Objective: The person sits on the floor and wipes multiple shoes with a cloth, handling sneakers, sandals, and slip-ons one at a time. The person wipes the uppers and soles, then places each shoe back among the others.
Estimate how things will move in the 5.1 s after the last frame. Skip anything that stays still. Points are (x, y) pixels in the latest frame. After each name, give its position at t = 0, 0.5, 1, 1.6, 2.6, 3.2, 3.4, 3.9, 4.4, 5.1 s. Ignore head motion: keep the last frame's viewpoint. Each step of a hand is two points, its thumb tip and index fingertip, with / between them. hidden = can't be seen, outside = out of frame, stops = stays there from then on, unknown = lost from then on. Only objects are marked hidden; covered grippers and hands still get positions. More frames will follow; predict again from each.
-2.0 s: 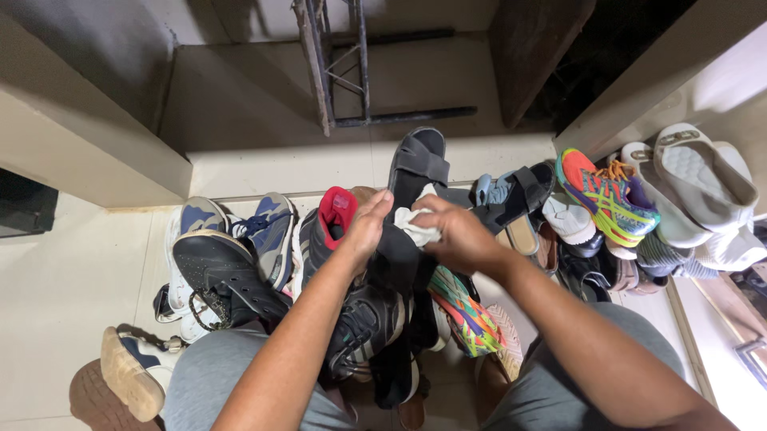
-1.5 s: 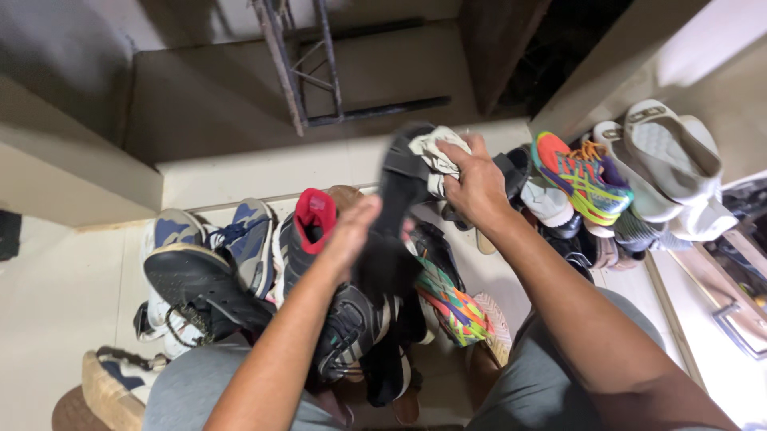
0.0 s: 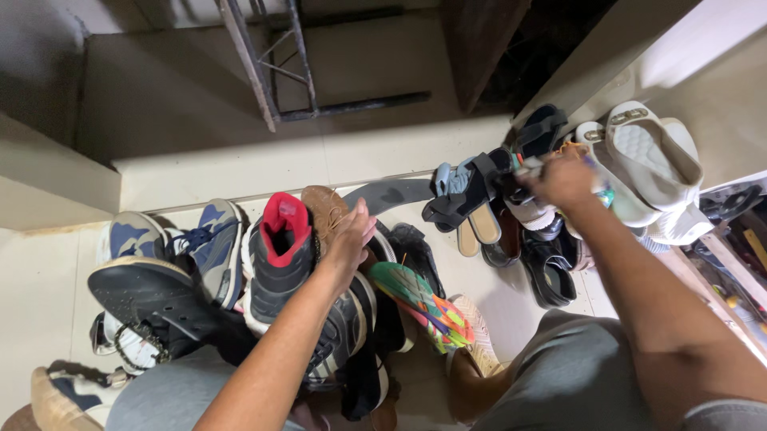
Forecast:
white cleaning cloth: (530, 171) hidden hidden (497, 220) (459, 142) (454, 130) (500, 124) (431, 204) (405, 210) (435, 159)
multicolored running sneaker: (423, 306) (417, 308) (446, 227) (441, 235) (424, 243) (407, 232) (409, 234) (385, 223) (380, 212) (405, 228)
left hand: (362, 204)/(361, 204) (356, 204)/(365, 201) (367, 213)/(367, 207) (400, 266)/(428, 239) (430, 281)/(409, 236) (383, 247)/(411, 252) (381, 251)/(405, 250) (372, 239)/(387, 212) (376, 235)/(367, 199) (369, 251)/(399, 251)
right hand: (527, 182)/(544, 164) (406, 317)/(403, 274) (480, 201)/(467, 178) (480, 191)/(473, 168) (462, 151)/(473, 135) (457, 155)/(471, 125) (506, 133)/(520, 105) (418, 194)/(416, 176) (392, 223)/(394, 201) (432, 164)/(433, 139)

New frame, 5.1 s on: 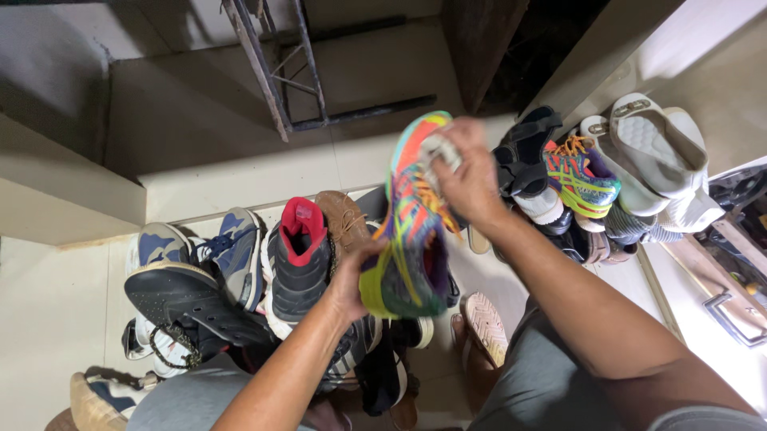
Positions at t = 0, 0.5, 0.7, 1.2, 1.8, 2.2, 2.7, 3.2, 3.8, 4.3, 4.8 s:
white cleaning cloth: (439, 153) (428, 212) (413, 204) (389, 185) (365, 207) (362, 221) (464, 111) (434, 150) (419, 156) (412, 173) (406, 190)
multicolored running sneaker: (413, 218) (361, 197) (350, 193) (395, 225) (364, 209) (336, 186) (389, 183) (405, 211) (406, 221) (397, 231) (403, 226)
left hand: (380, 241)/(408, 242) (347, 202)/(355, 190) (347, 198)/(348, 182) (395, 232)/(392, 215) (358, 216)/(373, 206) (308, 201)/(339, 182) (351, 210)/(384, 202) (366, 226)/(399, 224) (371, 226)/(396, 232) (385, 237)/(391, 217) (387, 242)/(382, 220)
right hand: (436, 158)/(436, 134) (421, 206)/(426, 183) (405, 190)/(418, 175) (394, 196)/(381, 175) (370, 226)/(359, 200) (363, 259)/(353, 236) (479, 117)/(476, 90) (439, 168)/(432, 154) (436, 177)/(416, 160) (423, 204)/(407, 205) (408, 217)/(393, 200)

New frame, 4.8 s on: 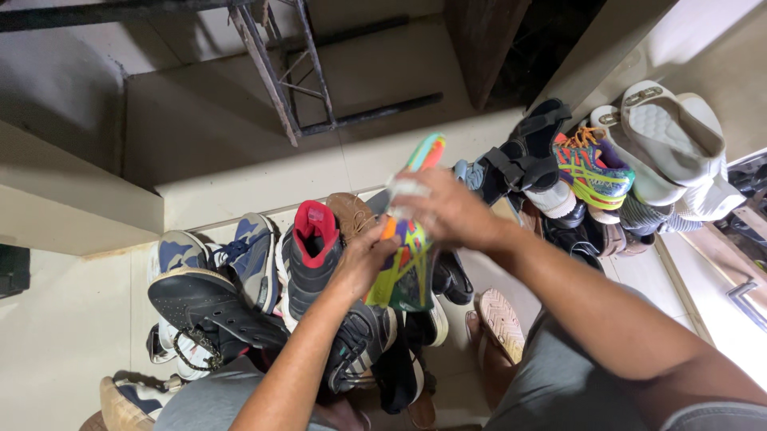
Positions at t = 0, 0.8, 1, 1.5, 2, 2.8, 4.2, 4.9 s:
white cleaning cloth: (407, 192) (467, 148) (469, 146) (364, 232) (394, 187) (400, 178) (635, 214) (620, 178)
multicolored running sneaker: (407, 227) (432, 224) (411, 223) (345, 187) (332, 190) (398, 221) (588, 161) (611, 126)
left hand: (393, 244)/(387, 222) (408, 239)/(423, 226) (401, 231)/(400, 208) (333, 210)/(350, 207) (299, 206)/(330, 190) (370, 228)/(398, 221) (435, 225)/(416, 216) (419, 237)/(411, 230)
right hand: (411, 218)/(396, 202) (478, 146)/(473, 122) (475, 144)/(472, 119) (370, 273)/(347, 239) (418, 208)/(397, 179) (413, 193)/(405, 181) (601, 220)/(613, 184) (618, 203)/(623, 172)

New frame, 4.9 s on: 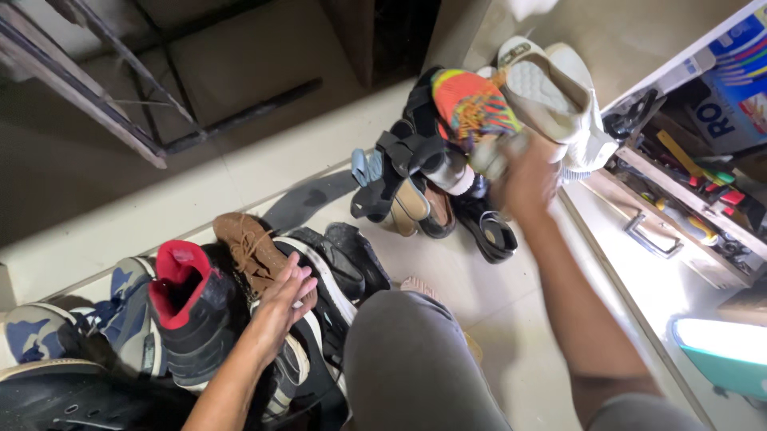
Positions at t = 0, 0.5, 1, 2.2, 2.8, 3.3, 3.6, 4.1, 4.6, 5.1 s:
white cleaning cloth: (497, 158) hidden hidden (401, 266) (426, 274) (449, 281) (464, 286) (436, 275) (414, 265) (400, 239)
multicolored running sneaker: (473, 110) (419, 186) (419, 186) (362, 244) (437, 280) (454, 292) (427, 233) (393, 244) (377, 252) (346, 218)
tan sandal with copper straps: (418, 290) (418, 290) (419, 294) (279, 267) (275, 268) (279, 272) (274, 268) (241, 276) (219, 286) (231, 308)
left hand: (293, 270)/(293, 257) (297, 279)/(298, 265) (301, 282)/(299, 267) (275, 282)/(294, 271) (277, 293)/(298, 269) (283, 277)/(303, 276) (276, 275)/(297, 273) (240, 279)/(269, 281) (207, 285)/(245, 296) (216, 311)/(251, 310)
right hand: (500, 184)/(499, 152) (433, 322)/(435, 310) (439, 315)/(438, 308) (395, 271)/(398, 247) (459, 298)/(465, 297) (462, 333)/(480, 316) (447, 269)/(462, 251) (417, 274)/(426, 251) (404, 264)/(415, 248) (382, 232)/(386, 220)

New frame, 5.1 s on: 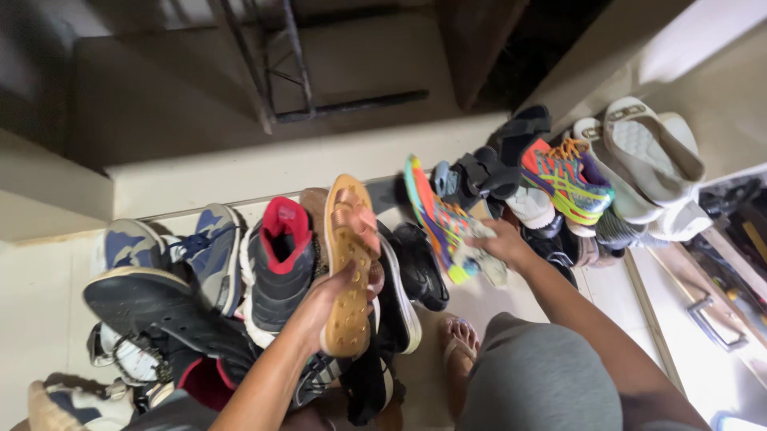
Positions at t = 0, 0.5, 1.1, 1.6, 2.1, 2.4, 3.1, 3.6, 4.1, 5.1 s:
white cleaning cloth: (482, 254) (480, 262) (455, 302) (425, 290) (414, 283) (441, 270) (465, 224) (456, 215) (453, 236) (452, 273)
multicolored running sneaker: (440, 220) (444, 253) (449, 254) (449, 254) (449, 254) (429, 255) (448, 256) stops
tan sandal with copper straps: (349, 265) (329, 257) (331, 261) (294, 261) (288, 242) (321, 231) (356, 248) (364, 248) (364, 251) (353, 242)
black strap sandal: (470, 183) (470, 183) (470, 183) (470, 183) (470, 183) (470, 183) (474, 186) (462, 183) (453, 195) (481, 211)
left hand: (350, 261)/(371, 271) (335, 252)/(357, 269) (337, 259)/(355, 276) (305, 262)/(305, 262) (300, 252)/(270, 236) (336, 240)/(319, 217) (370, 251)/(368, 237) (375, 254)/(374, 245) (378, 255)/(377, 250) (368, 245)/(368, 240)
right hand: (468, 243)/(471, 234) (470, 261)/(477, 246) (426, 276)/(431, 279) (400, 267)/(418, 260) (383, 256)/(399, 249) (428, 260)/(443, 246) (462, 205)/(467, 214) (452, 189)/(450, 192) (442, 212)/(436, 220) (436, 278)/(433, 250)

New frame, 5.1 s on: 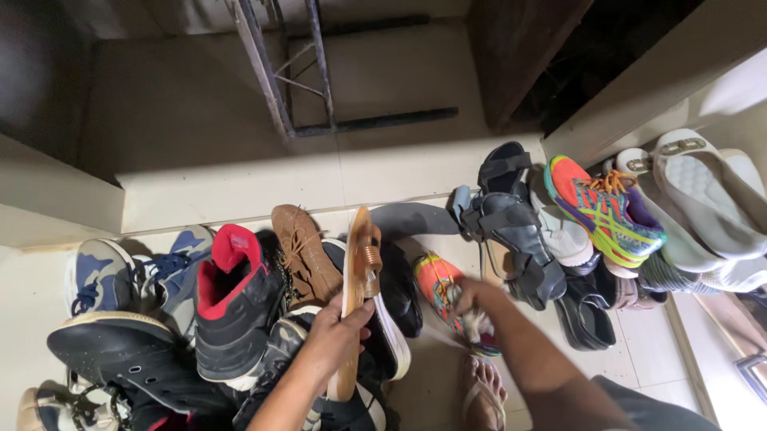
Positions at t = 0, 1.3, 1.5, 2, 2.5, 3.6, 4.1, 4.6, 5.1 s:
white cleaning cloth: (470, 315) (440, 239) (456, 228) (557, 229) (348, 404) (486, 285) (460, 309) (425, 290) (420, 347)
tan sandal with copper straps: (356, 299) (357, 285) (369, 288) (375, 302) (349, 305) (403, 309) (389, 352) (379, 349) (313, 347)
dark gray insole: (413, 220) (393, 215) (409, 195) (500, 213) (538, 342) stops
left hand: (371, 306)/(373, 295) (365, 316)/(363, 299) (378, 313)/(379, 308) (345, 278)/(397, 306) (328, 291)/(372, 298) (402, 369)/(325, 298) (358, 325)/(371, 323) (349, 312)/(404, 310) (258, 301)/(298, 269)
right hand: (452, 321)/(449, 286) (435, 228)/(432, 212) (445, 214)/(451, 204) (534, 191)/(559, 189) (363, 403)/(358, 362) (479, 275)/(470, 249) (441, 290)/(442, 278) (413, 301)/(435, 255) (431, 339)/(423, 303)

